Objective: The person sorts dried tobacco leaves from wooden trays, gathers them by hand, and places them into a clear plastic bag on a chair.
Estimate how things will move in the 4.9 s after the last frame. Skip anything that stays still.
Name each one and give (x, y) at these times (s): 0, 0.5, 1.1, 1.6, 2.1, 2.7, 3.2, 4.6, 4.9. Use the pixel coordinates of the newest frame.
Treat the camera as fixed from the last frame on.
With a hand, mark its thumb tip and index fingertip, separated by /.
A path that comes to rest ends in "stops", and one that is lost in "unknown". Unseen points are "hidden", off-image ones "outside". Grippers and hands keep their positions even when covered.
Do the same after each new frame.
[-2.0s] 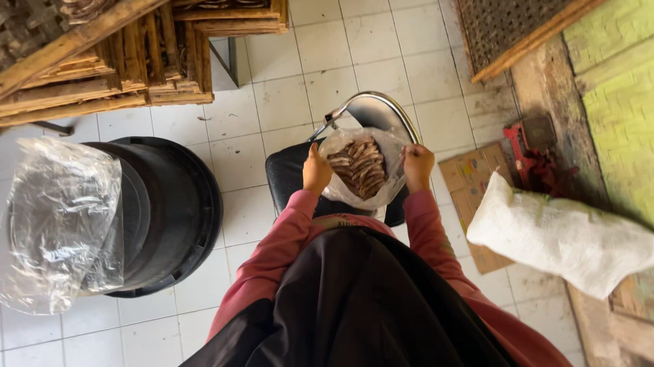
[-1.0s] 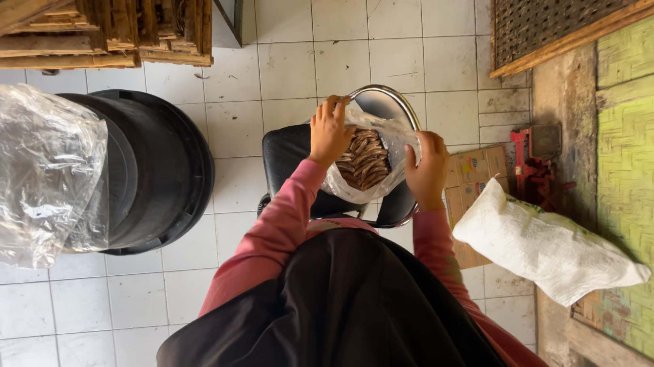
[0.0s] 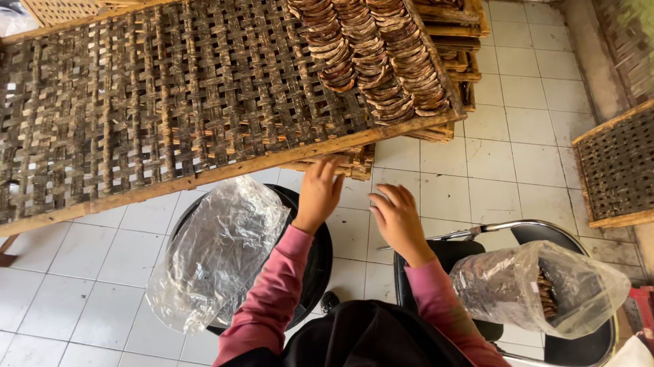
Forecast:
bunch of dried brown leaves: (337, 79) (337, 79) (341, 78) (338, 64) (335, 64) (335, 64) (333, 62) (358, 209) (353, 220)
left hand: (344, 176)/(341, 160) (341, 96)/(336, 73) (344, 95)/(338, 75) (338, 83)/(336, 69) (340, 77)/(336, 60) (331, 71)/(334, 60) (330, 69)/(332, 57) (353, 197)/(361, 198) (353, 212)/(361, 214)
right hand: (376, 209)/(375, 197) (397, 233)/(399, 225) (394, 151)/(393, 144) (382, 95)/(381, 88) (377, 75)/(369, 67) (375, 78)/(373, 72) (377, 80)/(374, 79) (366, 199)/(371, 195) (359, 226)/(359, 211)

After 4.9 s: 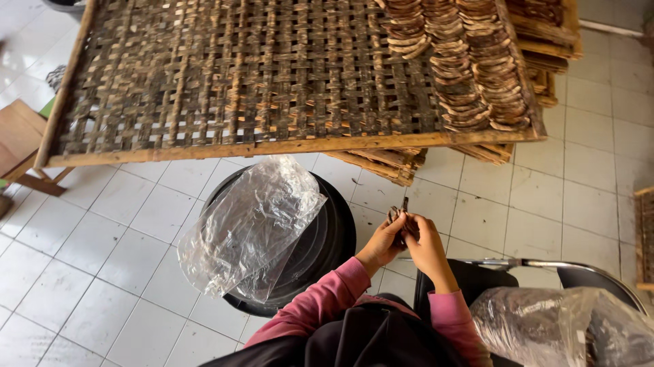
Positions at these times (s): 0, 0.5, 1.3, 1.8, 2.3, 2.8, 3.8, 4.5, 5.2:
bunch of dried brown leaves: (400, 222) (449, 246) (564, 316) (561, 315) (567, 319) (572, 318) (635, 305) (619, 313) (653, 330)
left hand: (400, 215)/(408, 218) (451, 248)/(451, 247) (591, 338)/(556, 304) (571, 331)/(557, 305) (578, 334)/(563, 307) (584, 336)/(566, 305) outside/(639, 306) (638, 331)/(619, 305) outside/(651, 319)
right hand: (405, 230)/(409, 215) (467, 257)/(470, 252) (622, 358)/(614, 345) (562, 318)/(562, 312) (534, 296)/(532, 297) (532, 298)/(530, 301) (605, 337)/(602, 340) (539, 296)/(537, 298) outside

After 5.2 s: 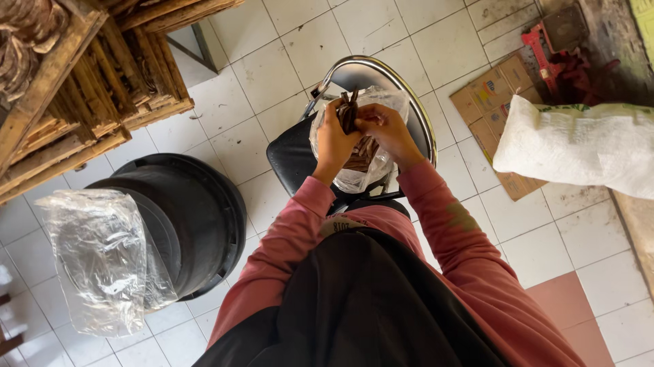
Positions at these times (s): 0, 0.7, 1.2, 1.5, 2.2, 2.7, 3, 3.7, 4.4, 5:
bunch of dried brown leaves: (347, 112) (328, 97) (323, 104) (324, 105) (358, 134) (349, 140) (345, 143) (346, 146) (343, 148) (349, 148)
left hand: (362, 129)/(343, 103) (338, 106)/(333, 95) (332, 114)/(325, 99) (335, 116)/(328, 103) (363, 132)/(357, 137) (346, 132)/(346, 136) (331, 142)/(335, 142) (341, 147)/(336, 143) (330, 147)/(331, 144) (334, 142)/(336, 137)
right hand: (359, 120)/(355, 114) (338, 133)/(335, 125) (329, 120)/(330, 115) (329, 122)/(329, 117) (368, 116)/(360, 123) (340, 124)/(333, 123) (338, 139)/(327, 138) (337, 137)/(335, 131) (333, 135)/(338, 130) (335, 133)/(330, 132)

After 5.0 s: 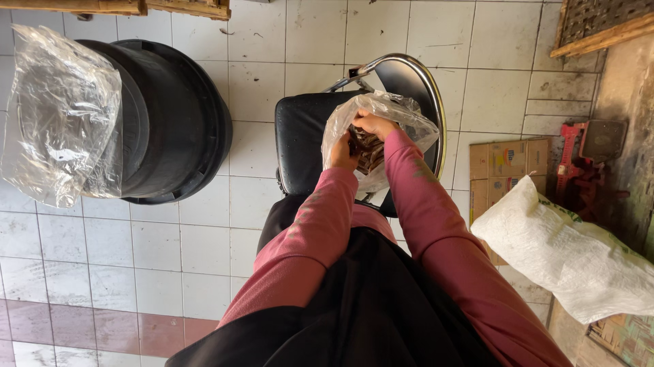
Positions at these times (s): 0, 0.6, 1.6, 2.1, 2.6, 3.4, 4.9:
right hand: (349, 120)/(346, 117) (349, 126)/(346, 123) (349, 127)/(354, 122) (346, 126)/(353, 123) (356, 113)/(352, 111) (357, 130)/(358, 125) (352, 128)/(354, 121)

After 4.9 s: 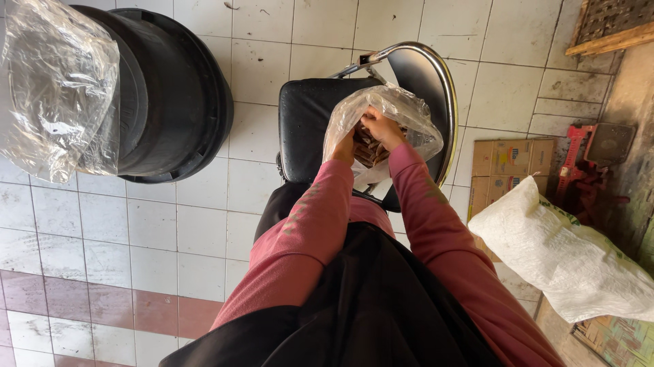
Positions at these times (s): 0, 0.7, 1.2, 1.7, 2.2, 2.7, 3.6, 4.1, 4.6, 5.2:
left hand: (351, 122)/(348, 117) (346, 119)/(354, 121) (341, 119)/(345, 119) (348, 122)/(348, 118) (343, 123)/(345, 125) (350, 120)/(351, 125) outside outside outside outside
right hand: (360, 118)/(361, 111) (359, 133)/(358, 129) (355, 131)/(352, 131) (358, 128)/(356, 122) (363, 139)/(362, 135) (358, 130)/(358, 128) outside outside outside outside

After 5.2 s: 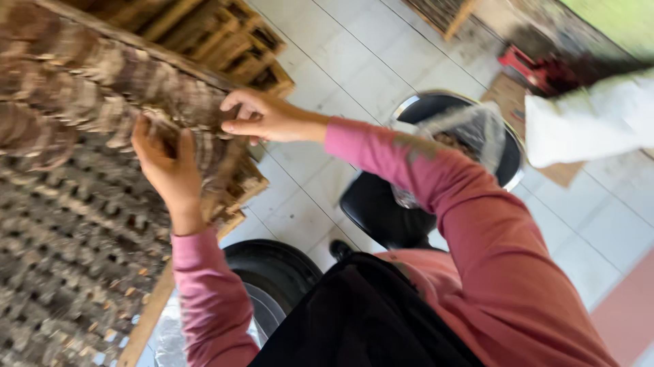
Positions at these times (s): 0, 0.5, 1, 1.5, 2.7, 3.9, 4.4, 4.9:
small bunch of dried brown leaves: (163, 133) (470, 120) (473, 146) (494, 161) (452, 159) (445, 173) stops
left hand: (191, 134)/(153, 117) (457, 134)/(441, 122) (456, 151)/(447, 143) (477, 168)/(469, 163) (441, 164)/(429, 165) (434, 185)/(425, 180) stops
right hand: (232, 128)/(232, 115) (479, 144)/(466, 132) (485, 140)/(477, 140) (445, 166)/(440, 169) (447, 150)/(445, 156) (451, 181)/(450, 180) (445, 182)/(440, 182) (444, 178)/(441, 178)

